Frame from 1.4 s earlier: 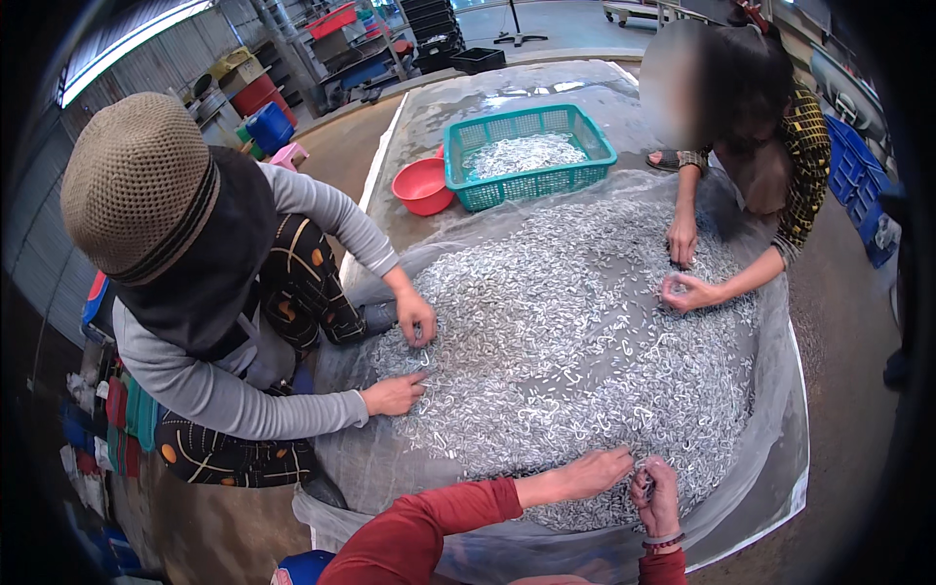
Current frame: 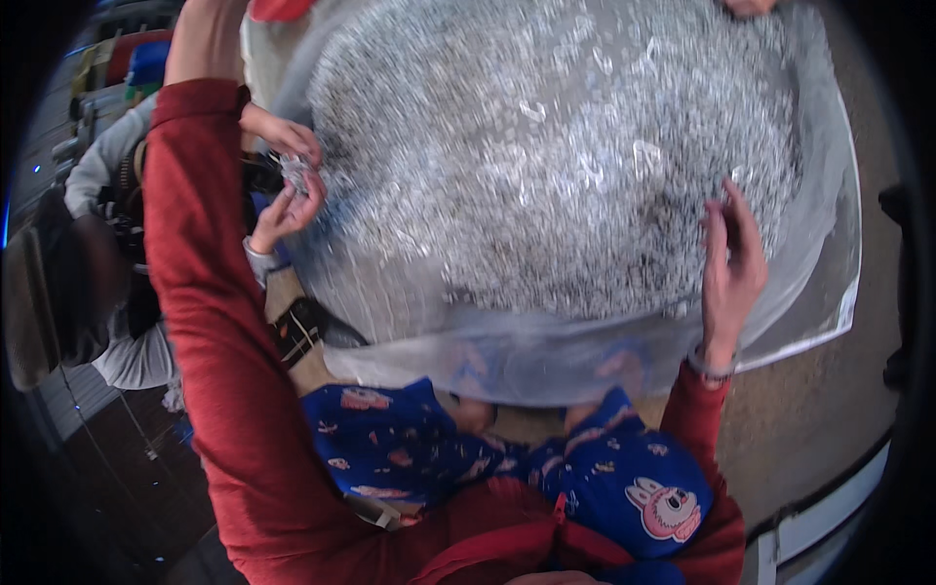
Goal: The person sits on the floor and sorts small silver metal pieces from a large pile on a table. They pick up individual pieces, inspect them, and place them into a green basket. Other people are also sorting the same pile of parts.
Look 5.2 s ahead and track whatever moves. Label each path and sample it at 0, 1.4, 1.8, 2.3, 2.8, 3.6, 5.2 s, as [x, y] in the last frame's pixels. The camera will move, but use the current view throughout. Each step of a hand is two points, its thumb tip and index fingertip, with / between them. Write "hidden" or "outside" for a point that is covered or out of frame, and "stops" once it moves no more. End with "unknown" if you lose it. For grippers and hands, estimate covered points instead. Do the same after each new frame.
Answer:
bunch of small silver hooks: hidden [593, 207] [594, 202] [595, 196] hidden hidden [638, 214]
left hand: outside [538, 181]/[538, 172] [541, 188]/[536, 178] [528, 178]/[517, 187] [497, 188]/[512, 180] [572, 198]/[568, 182] [569, 230]/[562, 216]
right hand: [713, 221]/[725, 188] [598, 205]/[574, 167] [597, 229]/[601, 206] [594, 183]/[581, 181] [594, 206]/[594, 194] [604, 201]/[601, 177] [618, 174]/[612, 185]

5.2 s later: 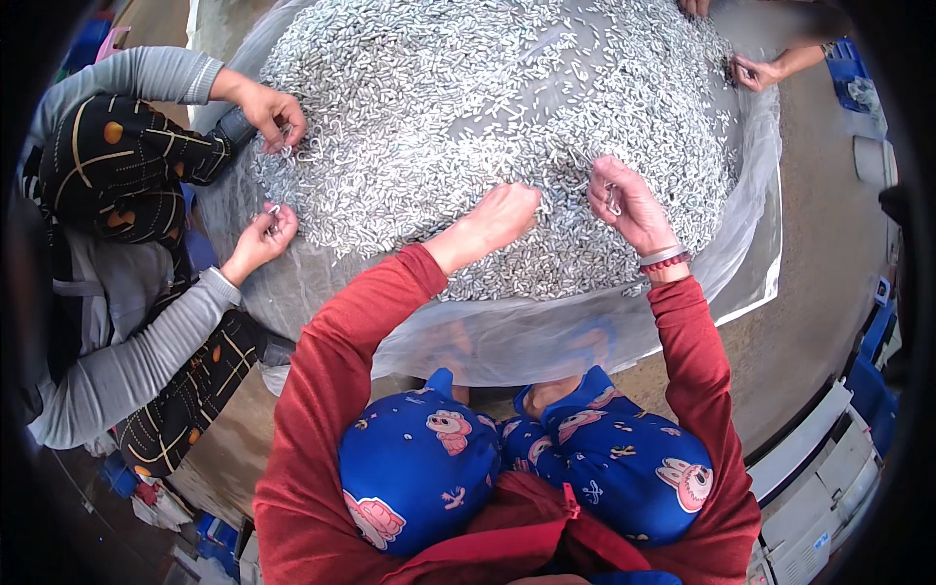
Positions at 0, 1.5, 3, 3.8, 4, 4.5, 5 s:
bunch of small silver hooks: [613, 199] hidden [614, 187] [584, 196] [585, 195] [586, 192] [627, 198]
bunch of small silver hooks: hidden hidden [458, 160] [504, 142] hidden hidden hidden
left hand: [534, 217]/[527, 204] [490, 158]/[480, 156] [474, 147]/[483, 145] [521, 162]/[512, 150] [563, 211]/[568, 194] [418, 230]/[415, 218] [437, 208]/[435, 200]
right hand: [596, 164]/[588, 174] [509, 190]/[508, 182] [612, 153]/[601, 178] [586, 171]/[561, 186] [561, 159]/[527, 160] [585, 160]/[554, 164] [568, 261]/[568, 243]

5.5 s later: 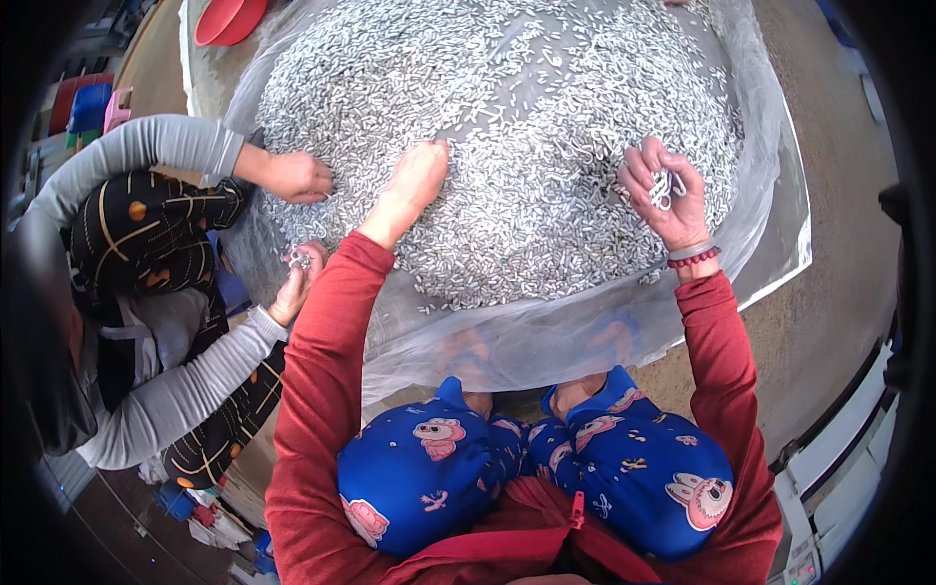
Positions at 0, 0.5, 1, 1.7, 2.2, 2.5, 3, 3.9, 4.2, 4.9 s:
bunch of small silver hooks: [665, 187] [639, 186] [684, 206] [642, 222] [620, 211] [607, 205] [587, 197] [582, 183] [581, 179] [590, 191]
left hand: [447, 164]/[440, 153] [640, 154]/[634, 133] [534, 249]/[545, 229] [545, 274]/[551, 267] [447, 178]/[450, 168] [418, 173]/[408, 162] [452, 189]/[473, 185] [525, 191]/[515, 187] [526, 190]/[517, 186] [511, 191]/[512, 200]
right hand: [663, 151]/[653, 169] [649, 140]/[630, 146] [689, 164]/[685, 187] [612, 211]/[600, 210] [550, 185]/[541, 161] [524, 226]/[526, 217] [555, 201]/[566, 211] [558, 190]/[549, 176] [554, 163]/[541, 173] [541, 193]/[546, 187]

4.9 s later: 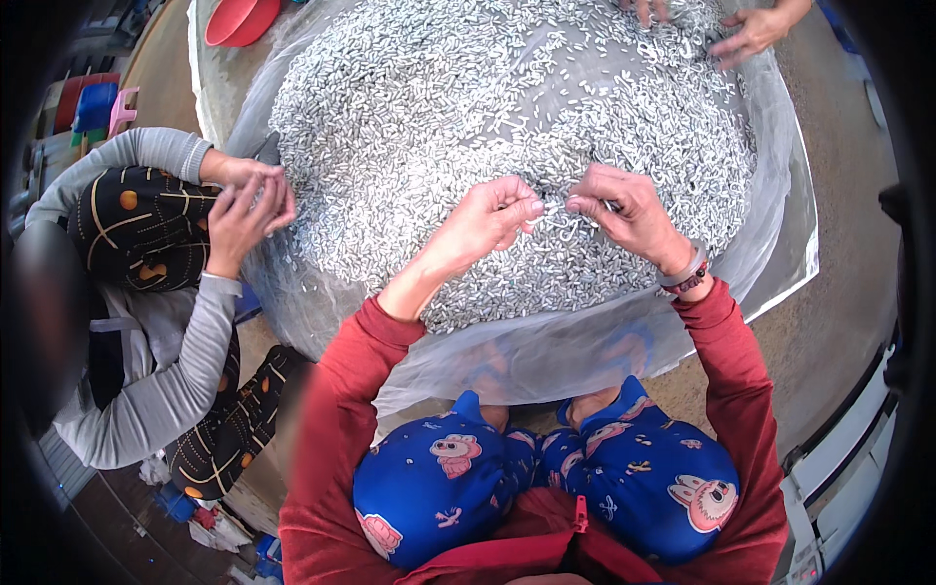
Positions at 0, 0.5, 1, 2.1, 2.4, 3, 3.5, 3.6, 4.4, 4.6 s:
bunch of small silver hooks: [621, 203] [633, 214] [649, 235] hidden hidden hidden [697, 249] [689, 242] [679, 241] [664, 240]
bunch of small silver hooks: hidden hidden [564, 227] [552, 214] [547, 209] hidden hidden hidden hidden [500, 143]
left hand: [540, 202]/[540, 211] [543, 175]/[543, 182] [556, 228]/[554, 222] [567, 224]/[552, 218] [572, 192]/[561, 194] [597, 186]/[583, 185] [606, 222]/[606, 216] [597, 224]/[597, 216] [512, 122]/[498, 127] [519, 113]/[514, 134]
right hand: [571, 204]/[577, 198] [584, 201]/[593, 198] [629, 217]/[624, 232] [630, 204]/[630, 184] [600, 228]/[606, 226] [598, 261]/[608, 252] [700, 207]/[691, 243] [700, 210]/[692, 252] [684, 218]/[678, 235] [652, 211]/[642, 229]

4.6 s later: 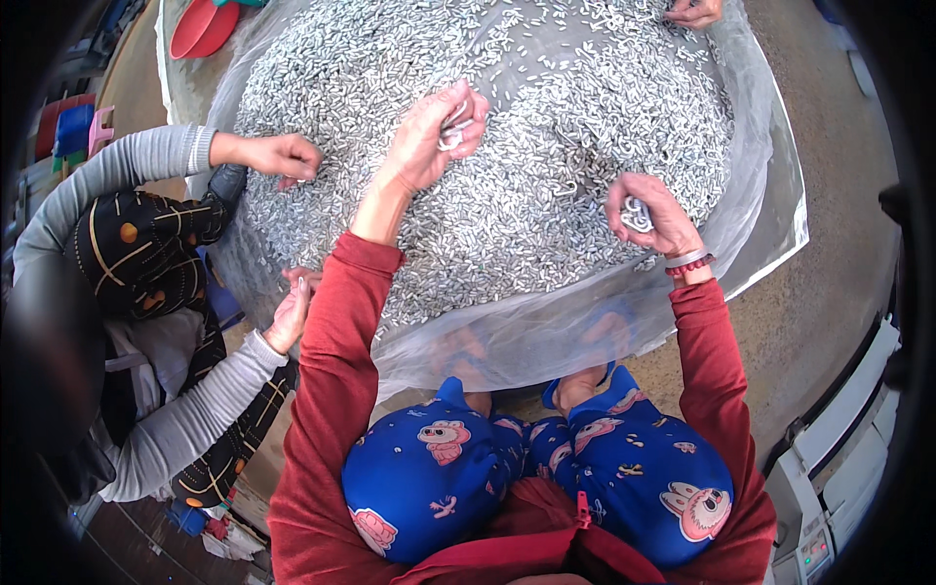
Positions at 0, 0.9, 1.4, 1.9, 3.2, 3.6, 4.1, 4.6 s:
bunch of small silver hooks: [636, 215] [672, 217] [630, 186] hidden [615, 146] [674, 175] [708, 179] [685, 177]
bunch of small silver hooks: [453, 129] hidden hidden [446, 143] [475, 144] hidden hidden hidden
left hand: [470, 96]/[468, 117] [456, 81]/[465, 80] [484, 118]/[478, 110] [455, 122]/[470, 111] [490, 120]/[497, 124] [611, 265]/[608, 265] [553, 189]/[556, 174] [531, 196]/[526, 185]
right hand: [622, 184]/[613, 204] [688, 185]/[675, 210] [618, 157]/[604, 160] [557, 118]/[554, 117] [576, 145]/[582, 146] [646, 154]/[650, 157] [713, 156]/[704, 149] [687, 151]/[656, 128]

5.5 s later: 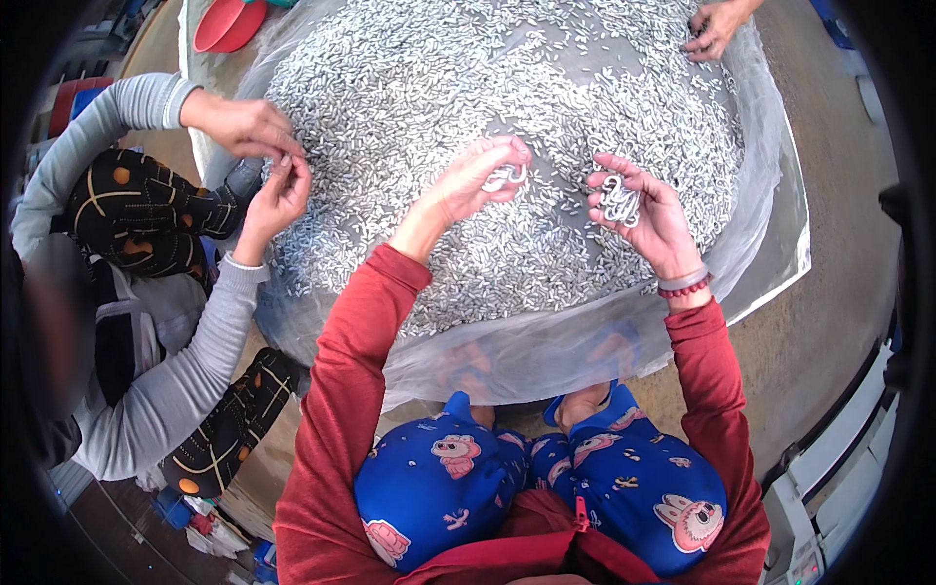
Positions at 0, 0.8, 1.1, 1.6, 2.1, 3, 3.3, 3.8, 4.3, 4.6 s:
bunch of small silver hooks: hidden hidden hidden [577, 234] [593, 229] [575, 228] [579, 231] [617, 242] [635, 237] hidden
left hand: [519, 151]/[524, 165] outside [593, 175]/[615, 152] [548, 219]/[547, 193] [557, 207]/[556, 196] [565, 186]/[568, 169] [563, 183]/[573, 161] [562, 214]/[578, 204] [560, 208]/[579, 196] [573, 249]/[579, 236]
right hand: [626, 178]/[596, 160] [663, 169]/[672, 132] [662, 183]/[678, 127] [578, 235]/[564, 226] [604, 205]/[589, 176] [589, 202]/[559, 185] [595, 199]/[566, 189] [605, 220]/[595, 211] [620, 208]/[608, 200] [616, 236]/[608, 238]

